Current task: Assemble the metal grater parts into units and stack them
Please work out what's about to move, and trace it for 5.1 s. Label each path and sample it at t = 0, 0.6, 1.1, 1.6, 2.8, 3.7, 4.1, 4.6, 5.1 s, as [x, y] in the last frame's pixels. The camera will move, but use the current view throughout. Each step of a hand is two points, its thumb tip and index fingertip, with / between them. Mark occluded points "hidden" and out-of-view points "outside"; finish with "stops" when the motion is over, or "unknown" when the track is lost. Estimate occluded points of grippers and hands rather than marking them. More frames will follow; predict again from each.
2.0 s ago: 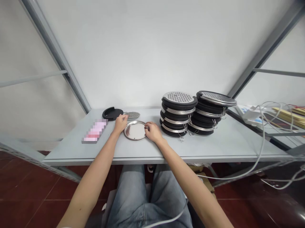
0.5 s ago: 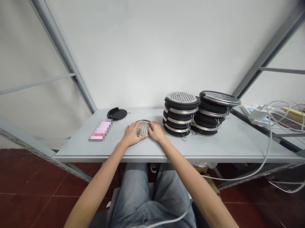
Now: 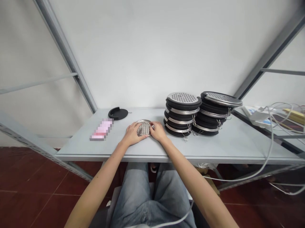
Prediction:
flat toothed metal disc: [142, 129] [143, 129] [143, 130] [144, 126] [147, 120] [142, 127] stops
left hand: [147, 136]/[143, 124] [142, 132]/[136, 126] [141, 131]/[136, 124] [142, 132]/[134, 125] [134, 128]/[135, 124] [142, 131]/[136, 125] [141, 130]/[136, 125] [137, 130]/[135, 127] [138, 130]/[135, 127]
right hand: [151, 127]/[148, 124] [152, 127]/[150, 126] [153, 126]/[151, 127] [153, 123]/[151, 123] [155, 119]/[153, 119] [149, 125]/[149, 125] [150, 124]/[148, 126] [151, 125]/[149, 125] [151, 127]/[148, 122]

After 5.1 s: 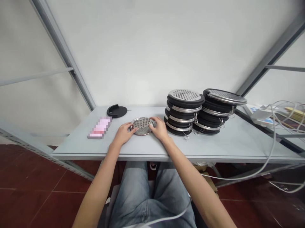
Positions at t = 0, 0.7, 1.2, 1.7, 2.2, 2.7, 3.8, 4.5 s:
right hand: [151, 125]/[148, 119] [148, 125]/[146, 126] [152, 123]/[149, 123] [151, 124]/[149, 124] [153, 124]/[150, 124] [153, 124]/[150, 124] [151, 124]/[149, 122] [152, 126]/[148, 120]

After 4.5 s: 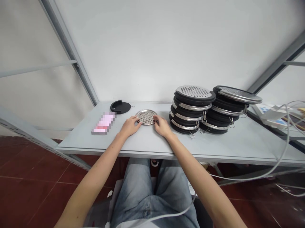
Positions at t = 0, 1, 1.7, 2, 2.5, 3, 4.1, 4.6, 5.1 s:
shallow round steel tray: [147, 117] [145, 123] [146, 121] [147, 121] [148, 123] stops
flat toothed metal disc: [147, 118] [145, 124] [146, 122] [147, 121] [148, 123] stops
left hand: [141, 122]/[141, 119] [142, 123]/[140, 116] [149, 130]/[142, 117] [149, 128]/[145, 114] [148, 122]/[149, 115] [149, 127]/[149, 116] [149, 135]/[149, 115] stops
right hand: [156, 123]/[152, 116] [155, 121]/[151, 115] [156, 119]/[152, 117] [156, 120]/[151, 117] [157, 119]/[150, 116] [153, 116]/[150, 115] [149, 117]/[148, 116] stops

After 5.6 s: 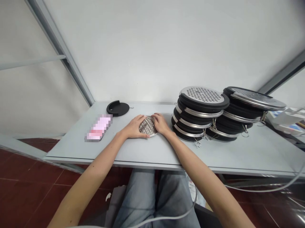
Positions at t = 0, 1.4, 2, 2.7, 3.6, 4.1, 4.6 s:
shallow round steel tray: [148, 127] [148, 128] [149, 126] [150, 119] [149, 118] [146, 118] [145, 118]
flat toothed metal disc: [148, 127] [148, 128] [149, 126] [150, 119] [149, 119] [146, 118] [145, 118]
left hand: [149, 138]/[148, 116] [147, 139]/[146, 114] [146, 136]/[143, 114] [139, 120]/[136, 114] [139, 121]/[138, 118] stops
right hand: [155, 118]/[150, 117] [151, 120]/[148, 121] [153, 116]/[150, 117] [151, 120]/[153, 115] [157, 109]/[164, 104] [167, 102]/[177, 98] [169, 101]/[176, 100]

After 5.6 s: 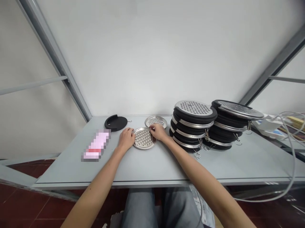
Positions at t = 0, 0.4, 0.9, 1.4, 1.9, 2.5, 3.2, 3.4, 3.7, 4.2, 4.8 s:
shallow round steel tray: [144, 138] [149, 138] [150, 138] [150, 135] [153, 137] [153, 137] [153, 137] [153, 137] [150, 139] [146, 142] [145, 139]
flat toothed metal disc: [144, 138] [146, 138] [146, 138] [145, 135] [150, 136] [150, 136] [150, 136] hidden hidden hidden hidden
perforated round steel lid: [156, 122] [156, 122] [156, 122] [158, 121] [149, 119] [145, 120] [144, 125] [142, 129] [143, 132] [142, 131] [140, 135]
left hand: [132, 133]/[135, 130] [132, 133]/[134, 132] [129, 133]/[133, 129] [129, 135]/[133, 127] [139, 125]/[137, 117] [146, 134]/[133, 111] [144, 136]/[135, 116] [140, 139]/[132, 119] [141, 141]/[136, 122] [140, 140]/[135, 123] [137, 149]/[136, 126]
right hand: [151, 129]/[149, 127] [151, 128]/[150, 128] [154, 131]/[151, 128] [157, 126]/[152, 124] [158, 122]/[153, 118] [157, 119]/[154, 113] [147, 130]/[151, 118] [144, 140]/[148, 122] [146, 143]/[150, 126] [145, 141]/[148, 127] [144, 146]/[146, 131]

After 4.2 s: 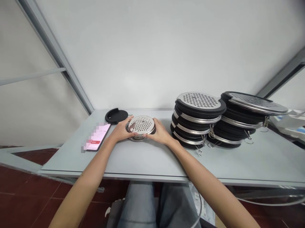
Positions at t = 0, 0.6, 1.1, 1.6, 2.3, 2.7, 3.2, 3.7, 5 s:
shallow round steel tray: [140, 136] [140, 133] [143, 130] [142, 131] [142, 130] [143, 130] [143, 130] [143, 130] [141, 125]
left hand: [138, 134]/[135, 116] [135, 143]/[136, 120] [141, 140]/[136, 116] stops
right hand: [143, 136]/[148, 121] [142, 140]/[146, 126] [144, 136]/[149, 121] [144, 137]/[148, 121] [144, 136]/[148, 123] [144, 136]/[147, 121] [145, 136]/[147, 121] [145, 136]/[148, 122] [151, 125]/[150, 119]

